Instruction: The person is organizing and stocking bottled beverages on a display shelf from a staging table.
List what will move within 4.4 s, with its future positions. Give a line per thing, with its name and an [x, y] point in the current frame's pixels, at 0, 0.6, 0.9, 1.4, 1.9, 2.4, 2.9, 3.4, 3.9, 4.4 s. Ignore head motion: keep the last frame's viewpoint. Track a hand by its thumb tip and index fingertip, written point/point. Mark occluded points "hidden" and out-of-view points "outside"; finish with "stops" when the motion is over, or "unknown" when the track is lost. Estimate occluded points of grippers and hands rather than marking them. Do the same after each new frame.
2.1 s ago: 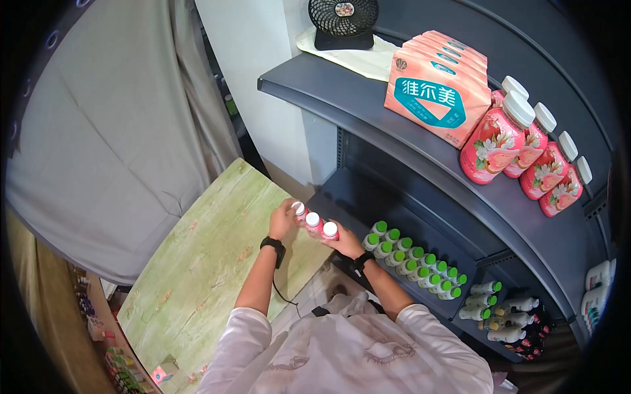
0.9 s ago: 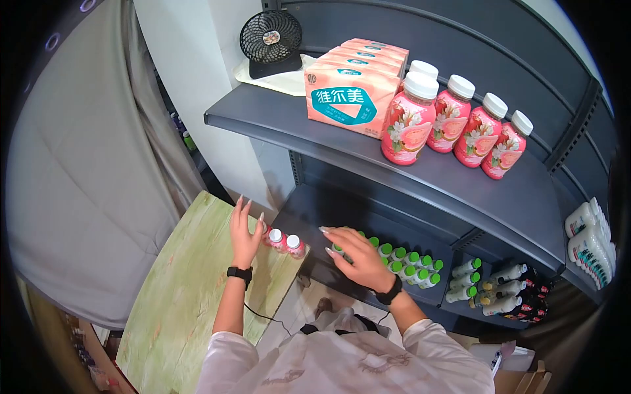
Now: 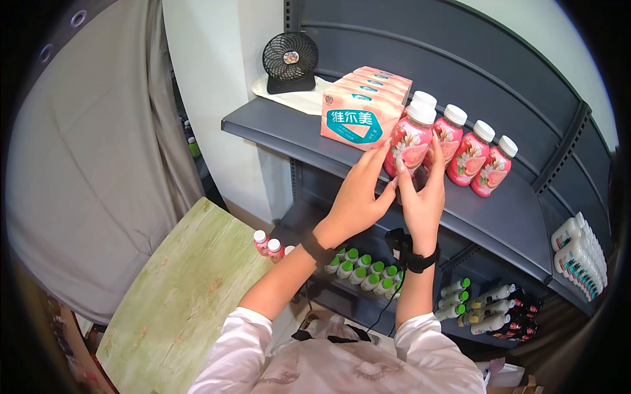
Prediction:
pink guava drink bottle with white cap: [410, 141] [409, 148] [403, 164] [291, 197] [226, 211] [238, 225] [244, 226] [247, 229] stops
left hand: [395, 184]/[388, 142] [387, 191]/[385, 150] [384, 201]/[380, 158] [299, 209]/[282, 182] [229, 209]/[222, 199] [244, 223]/[236, 218] [251, 225]/[247, 221] [253, 228]/[252, 226] [255, 228]/[252, 227] [247, 233]/[235, 228]
right hand: [401, 165]/[432, 136] [391, 174]/[432, 137] [384, 191]/[421, 148] [295, 224]/[303, 178] [237, 229]/[231, 195] [253, 239]/[249, 226] [257, 244]/[253, 230] [265, 246]/[257, 228] [263, 243]/[262, 225] [302, 233]/[299, 220]

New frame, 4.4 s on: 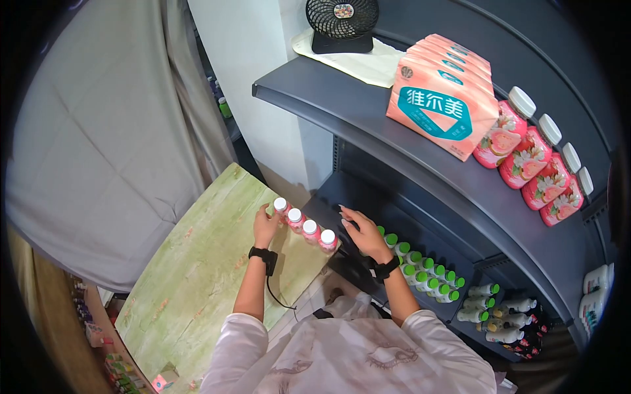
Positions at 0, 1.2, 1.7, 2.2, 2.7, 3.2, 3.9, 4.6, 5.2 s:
pink guava drink bottle with white cap: [565, 199] [565, 199] [567, 196] [565, 194] [564, 193] [567, 196] [564, 205] [563, 214] [564, 224]
left hand: [280, 212]/[267, 203] [517, 295]/[530, 279] [562, 257]/[574, 222] [562, 250]/[574, 218] [559, 248]/[575, 217] [559, 250]/[576, 222] [563, 255]/[574, 228] [559, 255]/[573, 207] [561, 261]/[571, 211]
right hand: [345, 223]/[343, 207] [567, 266]/[576, 245] [573, 241]/[583, 221] [576, 234]/[588, 214] [573, 232]/[584, 212] [575, 233]/[588, 211] [569, 236]/[584, 219] [568, 240]/[585, 220] [561, 250]/[581, 228]

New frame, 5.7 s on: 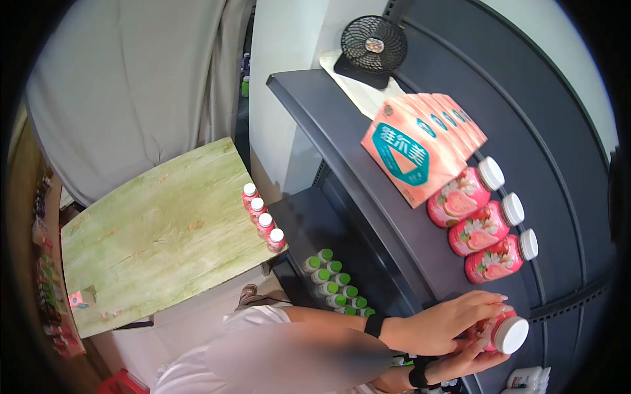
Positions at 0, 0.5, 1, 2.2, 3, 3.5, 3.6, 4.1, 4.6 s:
pink guava drink bottle with white cap: [498, 331] [341, 229] [232, 168] [240, 183] stops
left hand: [465, 347]/[501, 309] [336, 256]/[328, 200] [247, 188]/[239, 162] [245, 196]/[245, 177] [247, 190]/[250, 173] [235, 186]/[237, 171] [227, 181]/[229, 167] [305, 211]/[313, 214] [454, 299]/[486, 282]
right hand: [487, 337]/[511, 326] [308, 270]/[366, 219] [236, 201]/[248, 165] [241, 214]/[244, 195] [239, 234]/[240, 221] [286, 252]/[288, 240] [298, 260]/[300, 246] [424, 313]/[439, 295] [483, 296]/[517, 289]

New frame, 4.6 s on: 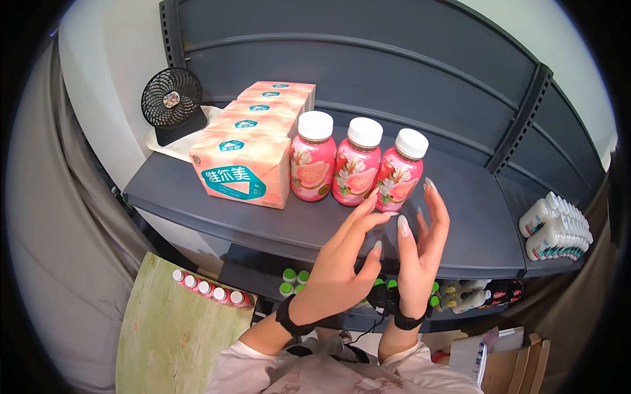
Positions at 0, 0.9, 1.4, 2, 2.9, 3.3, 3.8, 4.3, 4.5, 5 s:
pink guava drink bottle with white cap: [400, 172] [400, 172] [400, 172] [400, 180] [363, 253] [249, 269] [151, 278] [147, 277] [153, 273] [168, 274]
left hand: [373, 251]/[388, 216] [384, 235]/[394, 197] [383, 236]/[393, 196] [384, 229]/[385, 191] [353, 285]/[331, 245] [239, 298]/[207, 267] [149, 283]/[137, 271] [150, 273]/[143, 271] [157, 270]/[150, 268] [171, 271]/[166, 270]
right hand: [401, 226]/[433, 189] [402, 203]/[426, 178] [401, 202]/[426, 174] [403, 204]/[427, 176] [317, 289]/[376, 228] [234, 302]/[248, 245] [163, 301]/[151, 265] [171, 306]/[162, 290] [181, 308]/[174, 294] [192, 307]/[184, 295]

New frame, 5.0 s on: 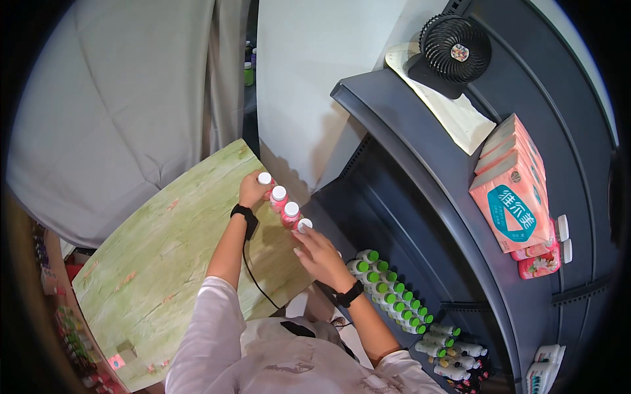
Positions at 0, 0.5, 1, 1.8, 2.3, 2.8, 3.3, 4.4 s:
left hand: [273, 184]/[265, 179] [273, 185]/[268, 179] [286, 189]/[276, 175] [521, 316]/[540, 294] [528, 302]/[547, 281] [529, 306]/[545, 282] [528, 306]/[544, 284] [530, 304]/[545, 288]
right hand: [298, 253]/[297, 233] [294, 257]/[292, 238] [357, 278]/[358, 258] [527, 318]/[547, 304] [539, 298]/[556, 285] [543, 291]/[557, 275] stops

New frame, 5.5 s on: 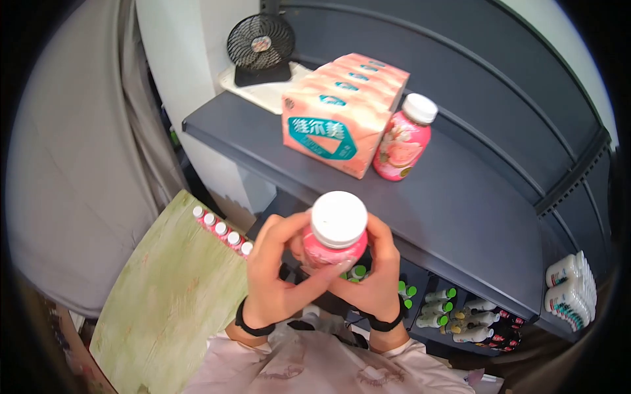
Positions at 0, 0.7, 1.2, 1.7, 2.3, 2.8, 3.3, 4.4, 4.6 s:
pink guava drink bottle with white cap: [333, 234] [229, 263] [245, 275] [255, 274] [256, 272] [255, 271] [256, 269] hidden hidden
left hand: [337, 265]/[309, 214] [234, 266]/[225, 254] [251, 278]/[246, 268] [259, 278]/[255, 267] [258, 278]/[254, 265] [258, 278]/[253, 265] [249, 269]/[239, 253] [407, 190]/[408, 141] [412, 187]/[412, 141]
right hand: [318, 271]/[350, 211] [235, 279]/[236, 250] [257, 287]/[254, 265] [274, 296]/[274, 293] [274, 295]/[275, 293] [275, 294]/[274, 292] [269, 281]/[263, 272] [403, 192]/[440, 156] [401, 187]/[436, 152]

